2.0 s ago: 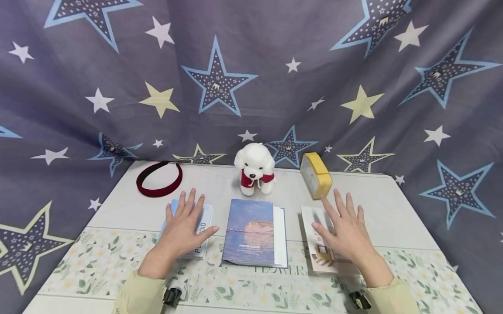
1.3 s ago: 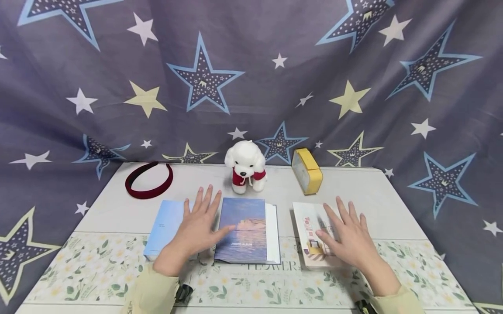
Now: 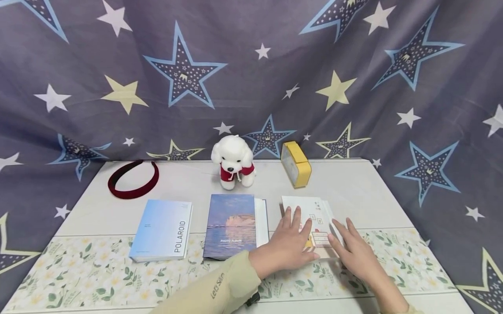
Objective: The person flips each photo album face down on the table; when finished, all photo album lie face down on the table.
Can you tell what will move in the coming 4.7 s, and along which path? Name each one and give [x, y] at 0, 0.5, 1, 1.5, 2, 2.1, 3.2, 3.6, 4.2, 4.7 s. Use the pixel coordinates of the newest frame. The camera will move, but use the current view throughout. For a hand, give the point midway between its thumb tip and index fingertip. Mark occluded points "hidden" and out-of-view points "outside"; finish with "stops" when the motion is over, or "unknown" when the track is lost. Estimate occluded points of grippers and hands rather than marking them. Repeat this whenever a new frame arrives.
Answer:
left hand: [309, 236] [307, 239] [305, 239] [298, 236] [298, 226] [298, 224] [297, 213] [293, 219] [293, 230] [295, 239]
right hand: [325, 226] [331, 220] [337, 216] [345, 214] [334, 213] [331, 213] [313, 215] [319, 217] stops

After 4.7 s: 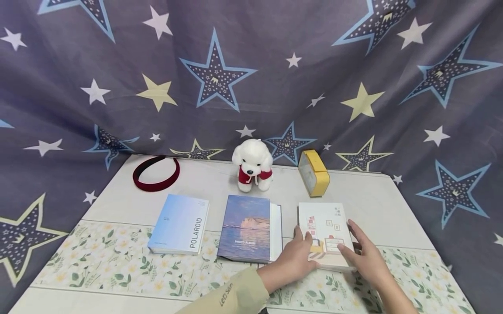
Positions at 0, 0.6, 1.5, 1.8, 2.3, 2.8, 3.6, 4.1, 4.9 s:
left hand: [309, 248] [305, 248] [266, 228] [252, 226] [244, 230] [243, 235] [242, 235] [241, 233] [252, 225]
right hand: [337, 230] [333, 231] [312, 229] [300, 229] [279, 232] [265, 236] [270, 228] [274, 224] [278, 215]

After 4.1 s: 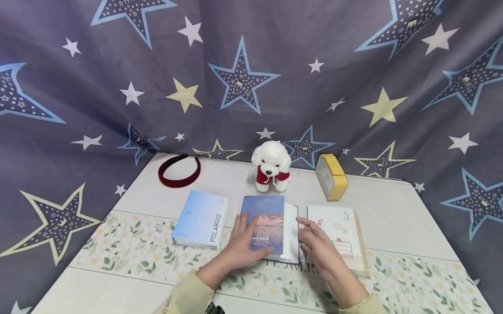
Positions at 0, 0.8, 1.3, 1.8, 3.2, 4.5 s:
dark blue seascape photo album: [265, 227] [270, 223] [266, 218] [257, 216] [268, 222] [264, 225]
left hand: [259, 230] [270, 223] [268, 215] [245, 205] [247, 221] [246, 231]
right hand: [292, 223] [296, 214] [278, 213] [272, 223] [282, 231] [275, 234]

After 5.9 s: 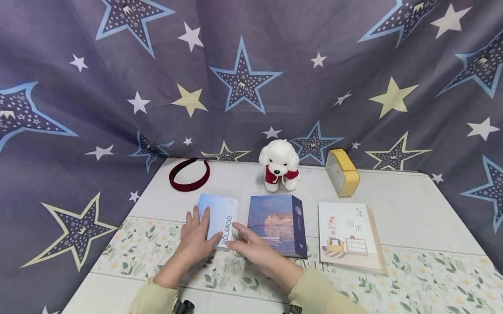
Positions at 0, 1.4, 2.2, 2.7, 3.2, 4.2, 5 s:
left hand: [210, 220] [210, 221] [213, 220] [213, 215] [213, 214] [189, 208] [192, 214]
right hand: [225, 231] [227, 226] [232, 221] [230, 218] [219, 220] [220, 229] [226, 229]

